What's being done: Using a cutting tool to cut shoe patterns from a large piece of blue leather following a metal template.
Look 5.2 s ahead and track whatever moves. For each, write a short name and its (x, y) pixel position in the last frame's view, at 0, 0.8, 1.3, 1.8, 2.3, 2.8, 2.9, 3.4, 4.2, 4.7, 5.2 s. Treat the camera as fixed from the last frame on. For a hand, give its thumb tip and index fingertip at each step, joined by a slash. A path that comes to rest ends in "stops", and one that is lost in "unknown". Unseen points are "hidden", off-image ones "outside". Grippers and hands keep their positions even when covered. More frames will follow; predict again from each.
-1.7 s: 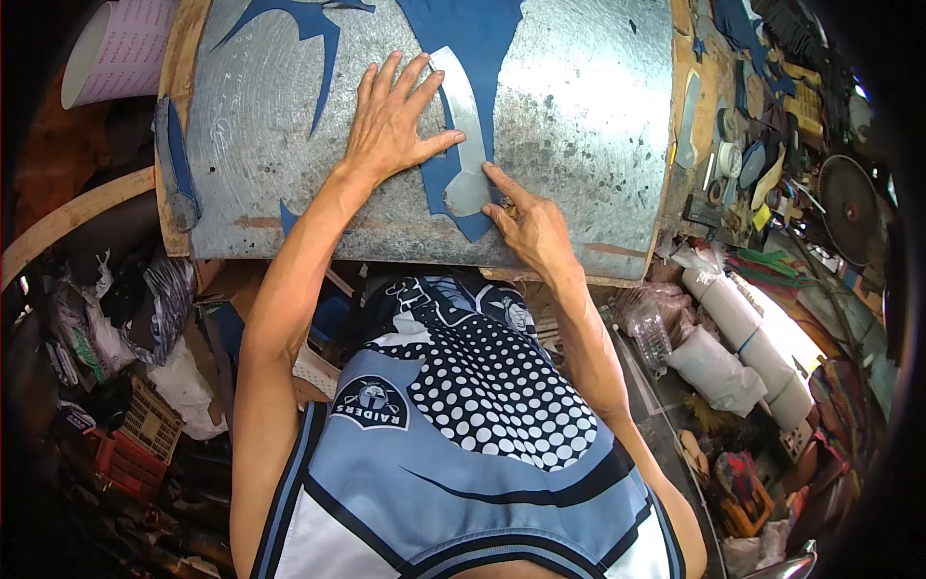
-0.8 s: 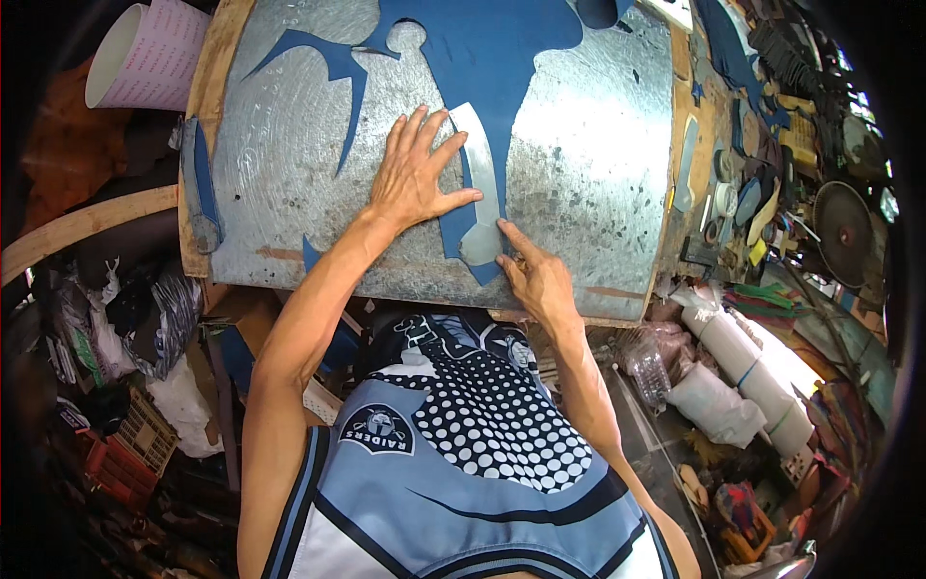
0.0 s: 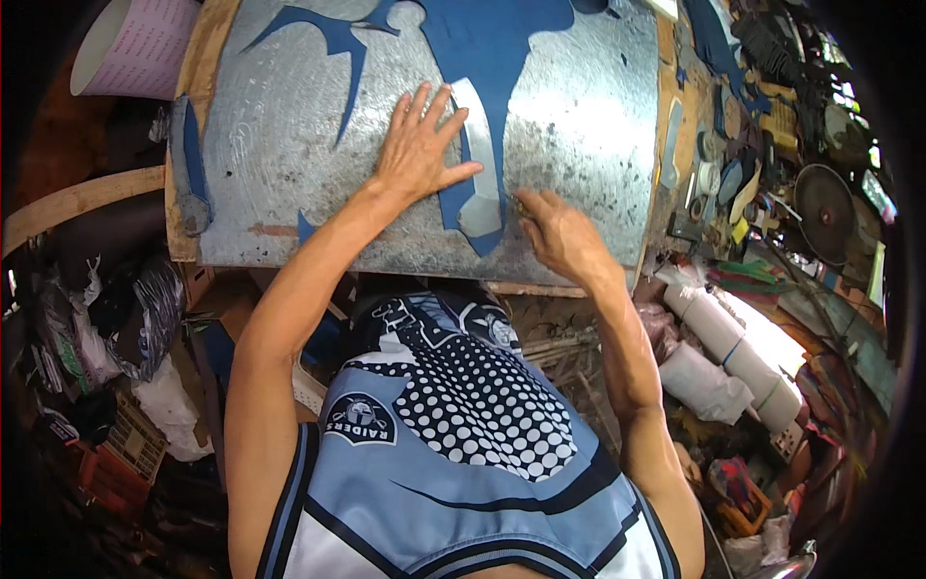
metal cutting knife: (521, 208) (474, 116) (473, 111) (471, 120) (480, 157) (486, 204) (487, 210) (491, 229) (465, 222) (459, 245) (463, 254)
left hand: (478, 167)/(463, 110) (563, 129)/(518, 101) (562, 131)/(514, 106) (561, 124)/(513, 101) (459, 149)/(470, 132) (459, 187)/(480, 140) (459, 187)/(480, 140) (459, 185)/(481, 138) (473, 182)/(479, 136) stops
right hand: (531, 221)/(525, 194) (469, 124)/(469, 111) (467, 122)/(464, 106) (474, 126)/(473, 116) (484, 161)/(483, 141) (489, 210)/(491, 188) (489, 217)/(493, 195) (488, 227)/(493, 206) (459, 231)/(478, 215) (451, 244)/(470, 227) (456, 253)/(472, 230)

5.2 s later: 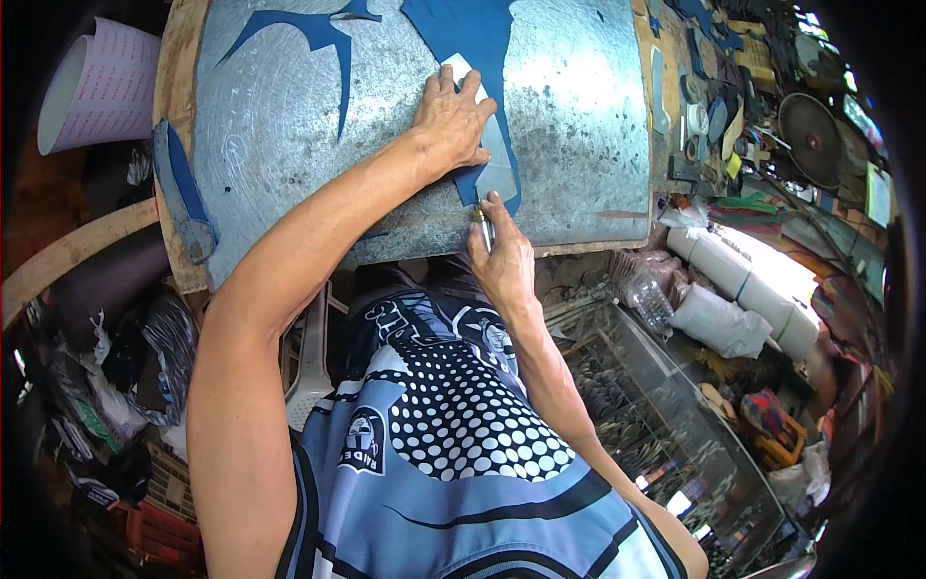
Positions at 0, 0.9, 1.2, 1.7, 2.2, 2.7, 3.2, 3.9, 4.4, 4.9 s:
metal cutting knife: (483, 227) (500, 223) (502, 219) (515, 220) (525, 205) (529, 194) (544, 182) (523, 246) (638, 299) (494, 68)
small blue leather scrap: hidden hidden hidden (497, 212) (497, 212) (497, 212) (497, 212) (504, 233) hidden hidden
left hand: (480, 157)/(480, 107) (479, 162)/(474, 114) (481, 181)/(471, 112) (479, 185)/(473, 111) (479, 186)/(471, 107) (487, 181)/(468, 109) (486, 183)/(467, 112) (493, 175)/(470, 105) (485, 157)/(471, 105) (488, 160)/(465, 103)
right hand: (477, 228)/(487, 202) (499, 230)/(496, 205) (504, 229)/(499, 203) (518, 227)/(506, 207) (534, 212)/(513, 198) (541, 198)/(517, 191) (557, 181)/(536, 175) (525, 266)/(509, 234) (633, 301)/(639, 282) (507, 73)/(493, 60)

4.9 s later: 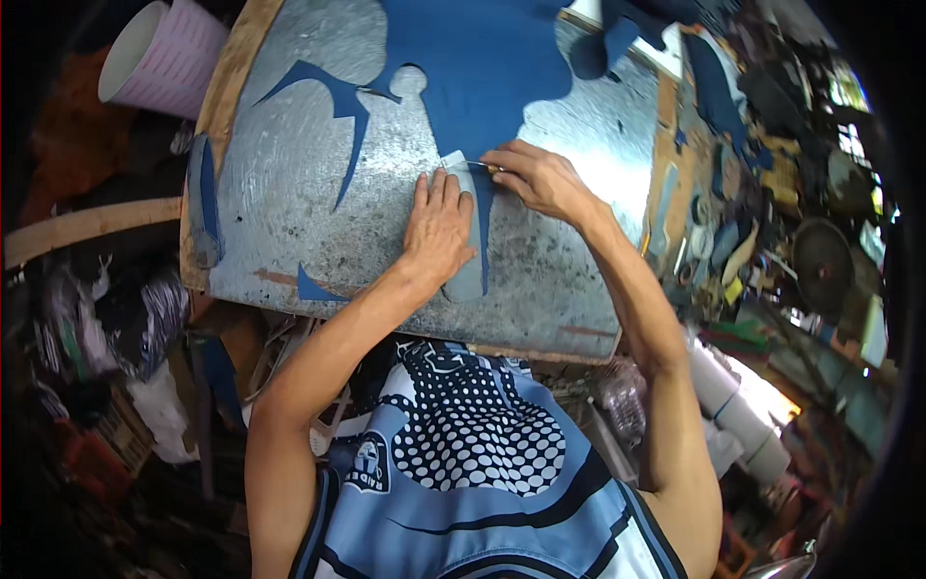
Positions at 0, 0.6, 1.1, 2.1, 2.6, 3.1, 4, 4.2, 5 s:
curved metal template: (472, 226) (472, 226) (472, 226) (472, 226) (472, 226) (472, 226) (460, 229) (463, 262) (404, 278)
metal cutting knife: (492, 168) (468, 151) (475, 147) (473, 175) (480, 191) (488, 313) (479, 342) (487, 341) (474, 323)
curved blue leather strip: hidden hidden hidden hidden hidden hidden (440, 236) (438, 271) (406, 269)
left hand: (472, 251)/(462, 193) (472, 252)/(463, 189) (471, 253)/(463, 191) (469, 252)/(460, 179) (466, 255)/(461, 179) (464, 247)/(458, 173) (447, 287)/(465, 267) (444, 308)/(460, 278) (361, 242)/(366, 226)
right hand: (502, 175)/(493, 159) (474, 155)/(458, 146) (486, 150)/(471, 142) (476, 178)/(476, 157) (486, 193)/(484, 174) (484, 313)/(491, 293) (481, 314)/(490, 305) (487, 311)/(484, 312) (458, 321)/(467, 305)

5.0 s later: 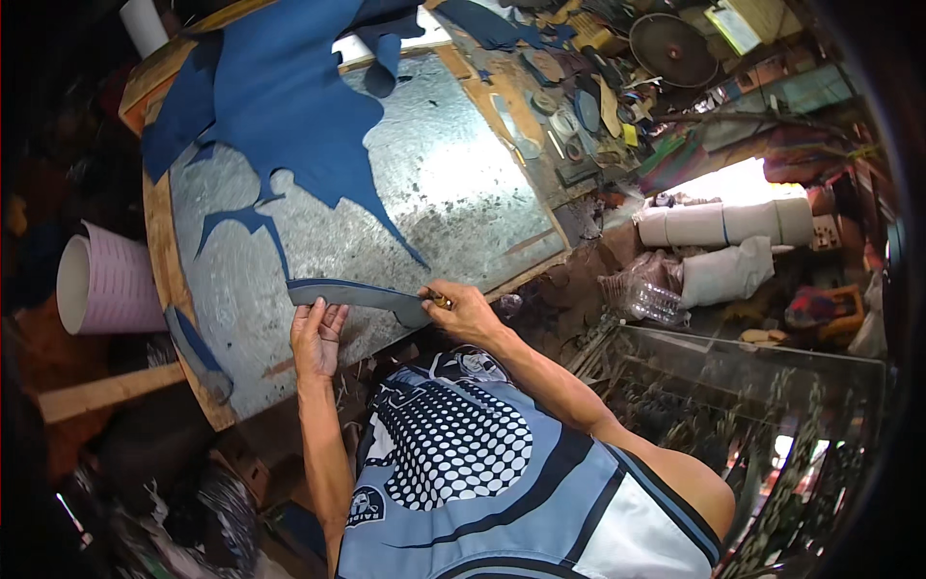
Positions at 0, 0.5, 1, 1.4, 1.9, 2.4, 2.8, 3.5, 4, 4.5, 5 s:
curved metal template: (362, 297) (452, 166) (459, 110) (458, 110) (459, 110) (464, 112) (457, 108) stops
metal cutting knife: (440, 300) (531, 170) (501, 147) (501, 148) (501, 145) (491, 135) (495, 129) stops
large blue leather hide: (289, 101) (289, 101) (289, 101) (295, 117) (347, 169) (329, 144) (325, 121) (296, 127) (316, 110) (309, 100) (309, 100)
curved blue leather strip: (354, 284) (450, 161) (465, 102) stops
left hand: (320, 301)/(317, 290) (375, 187)/(375, 170) (348, 217)/(334, 222) (368, 216)/(347, 223) (422, 310)/(389, 304) (301, 254)/(281, 238) (296, 224)/(288, 214) (264, 322)/(242, 301) (309, 249)/(286, 229) (329, 239)/(299, 220) (335, 228)/(303, 215)
right hand: (427, 306)/(425, 292) (503, 178)/(501, 171) (482, 135)/(482, 135) (481, 137)/(482, 138) (483, 134)/(485, 135) (480, 139)/(485, 141) (481, 138)/(484, 138) (469, 144)/(474, 142) (473, 142)/(479, 143) (470, 138)/(476, 138) (474, 137)/(476, 127)

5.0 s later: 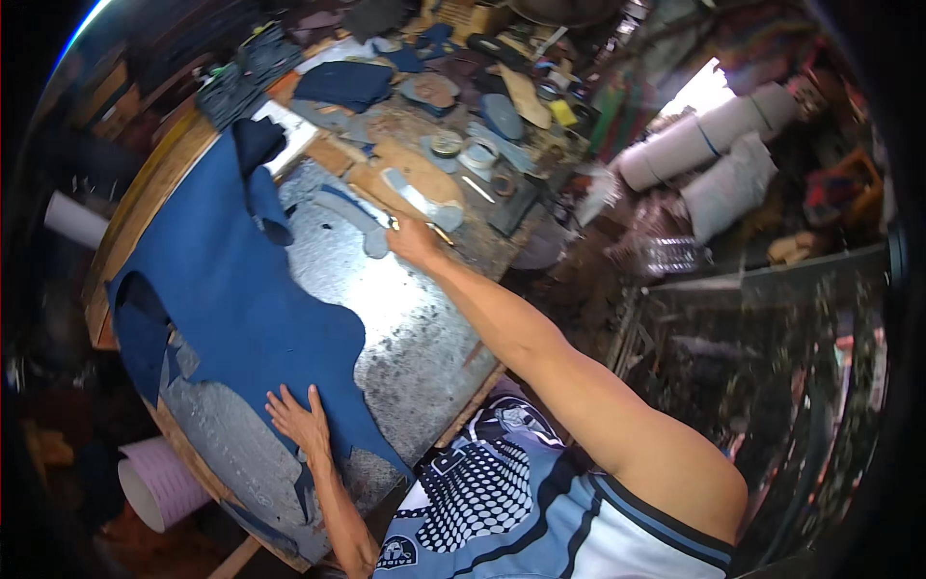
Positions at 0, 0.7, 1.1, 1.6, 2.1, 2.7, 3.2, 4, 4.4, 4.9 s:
metal cutting knife: (394, 223) (402, 189) (423, 120) (444, 120) stops
stack of oval pattern templates: (379, 127) (379, 127) (379, 127) (379, 127) (379, 127) (372, 133) (376, 99) (386, 96) (371, 92) (353, 205)
left hand: (310, 390)/(280, 386) (347, 298)/(320, 295) (350, 304)/(322, 301) stops
right hand: (391, 232)/(390, 215) (399, 202)/(398, 192) (432, 130)/(424, 118) (396, 151)/(392, 140) (388, 138)/(393, 118) (373, 131)/(377, 127) (380, 99)/(376, 92) (397, 106)/(398, 98) (387, 106)/(381, 101) (353, 179)/(349, 170)

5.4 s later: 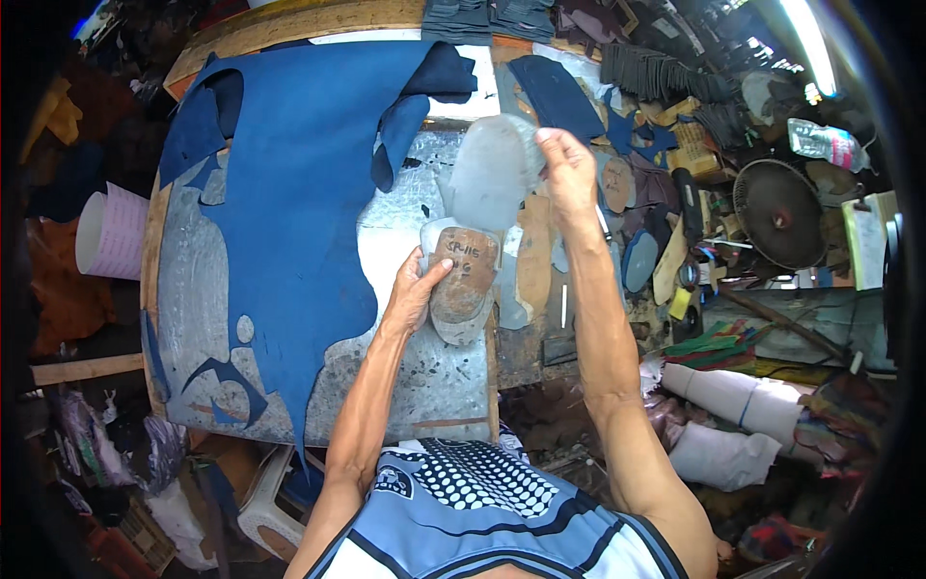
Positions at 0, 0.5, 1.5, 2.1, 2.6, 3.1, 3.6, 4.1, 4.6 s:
stack of oval pattern templates: (463, 275) (471, 282) (421, 272) (418, 275) (450, 308) (435, 259) (622, 137) stops
left hand: (450, 261)/(445, 240) (441, 247)/(455, 244) (403, 255)/(405, 241) (401, 261)/(402, 243) (438, 312)/(428, 288) (383, 245)/(410, 235) (421, 220)/(406, 199) (429, 231)/(416, 212) (429, 234)/(417, 215)
right hand: (534, 138)/(524, 141) (522, 211)/(517, 217) (495, 343)/(496, 331) (458, 337)/(480, 316) (462, 317)/(464, 297) (457, 292)/(469, 265) (611, 157)/(627, 145) (631, 142)/(631, 143) (633, 143)/(643, 143)

